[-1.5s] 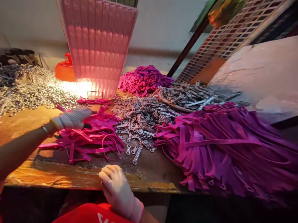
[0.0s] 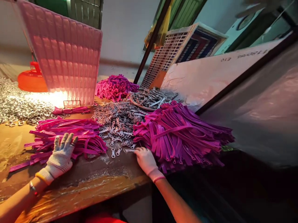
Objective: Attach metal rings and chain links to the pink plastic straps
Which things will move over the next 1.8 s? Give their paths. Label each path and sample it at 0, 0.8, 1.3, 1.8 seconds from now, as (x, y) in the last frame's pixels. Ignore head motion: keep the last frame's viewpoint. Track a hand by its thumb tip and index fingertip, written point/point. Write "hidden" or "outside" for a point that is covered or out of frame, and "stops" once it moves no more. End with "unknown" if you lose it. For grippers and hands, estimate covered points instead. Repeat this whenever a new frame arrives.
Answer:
left hand: (70, 157)/(77, 139) (74, 166)/(86, 147) (74, 169)/(87, 148) (77, 170)/(89, 149)
right hand: (137, 154)/(133, 154) (134, 146)/(133, 146) (98, 123)/(98, 120) (98, 124)/(102, 123)

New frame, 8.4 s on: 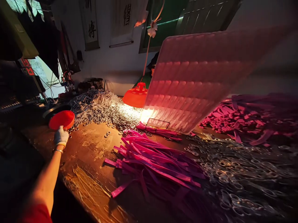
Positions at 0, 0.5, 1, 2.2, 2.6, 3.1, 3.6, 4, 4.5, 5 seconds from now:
orange plastic bowl: (61, 120) (73, 123) (87, 128) (91, 130) stops
handful of metal rings: hidden hidden (99, 149) outside (165, 219) outside outside outside (150, 214) (149, 212)
pink plastic strap: hidden hidden hidden hidden hidden hidden hidden hidden (157, 176) outside
metal chain link: hidden hidden outside outside outside outside outside outside (159, 177) outside

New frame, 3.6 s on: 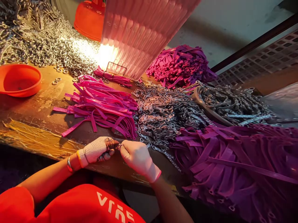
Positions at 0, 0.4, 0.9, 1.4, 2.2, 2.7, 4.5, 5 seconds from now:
handful of metal rings: (107, 151) (107, 147) (91, 139) (92, 138) (102, 144) (106, 147) hidden (109, 153)
pink plastic strap: hidden hidden (102, 113) (104, 138) (89, 162) (87, 167) (88, 144) (75, 141)
metal chain link: (119, 146) (115, 143) (103, 114) (111, 154) (116, 142) (114, 142) (119, 152) hidden
left hand: (120, 142)/(116, 151) (118, 138)/(112, 142) (93, 124)/(100, 132) (94, 129)/(99, 129) (116, 135)/(110, 140) (117, 143)/(113, 146) unknown
right hand: (122, 145)/(124, 153) (115, 145)/(116, 146) (103, 114)/(105, 115) (112, 156)/(108, 159) (117, 145)/(114, 141) (119, 145)/(117, 146) (115, 151)/(124, 151) (140, 145)/(139, 141)

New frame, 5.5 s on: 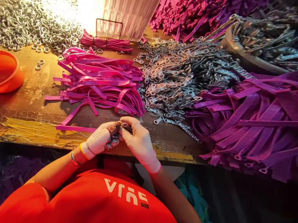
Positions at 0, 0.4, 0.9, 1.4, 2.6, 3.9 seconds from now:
handful of metal rings: (113, 139) (109, 137) (108, 142) (108, 138) (106, 130) (113, 129)
pink plastic strap: hidden hidden hidden hidden (80, 111) (123, 131)
metal chain link: (125, 125) (125, 125) (123, 125) hidden (112, 130) (131, 126)
left hand: (122, 125)/(123, 132) (117, 123)/(120, 129) (117, 128)/(118, 130) (114, 132)/(111, 139) (114, 126)/(120, 112) (124, 127)/(118, 132)
right hand: (121, 129)/(120, 120) (119, 127)/(122, 122) (121, 127)/(124, 122) (116, 133)/(119, 136) (117, 130)/(113, 132) (126, 130)/(123, 118)

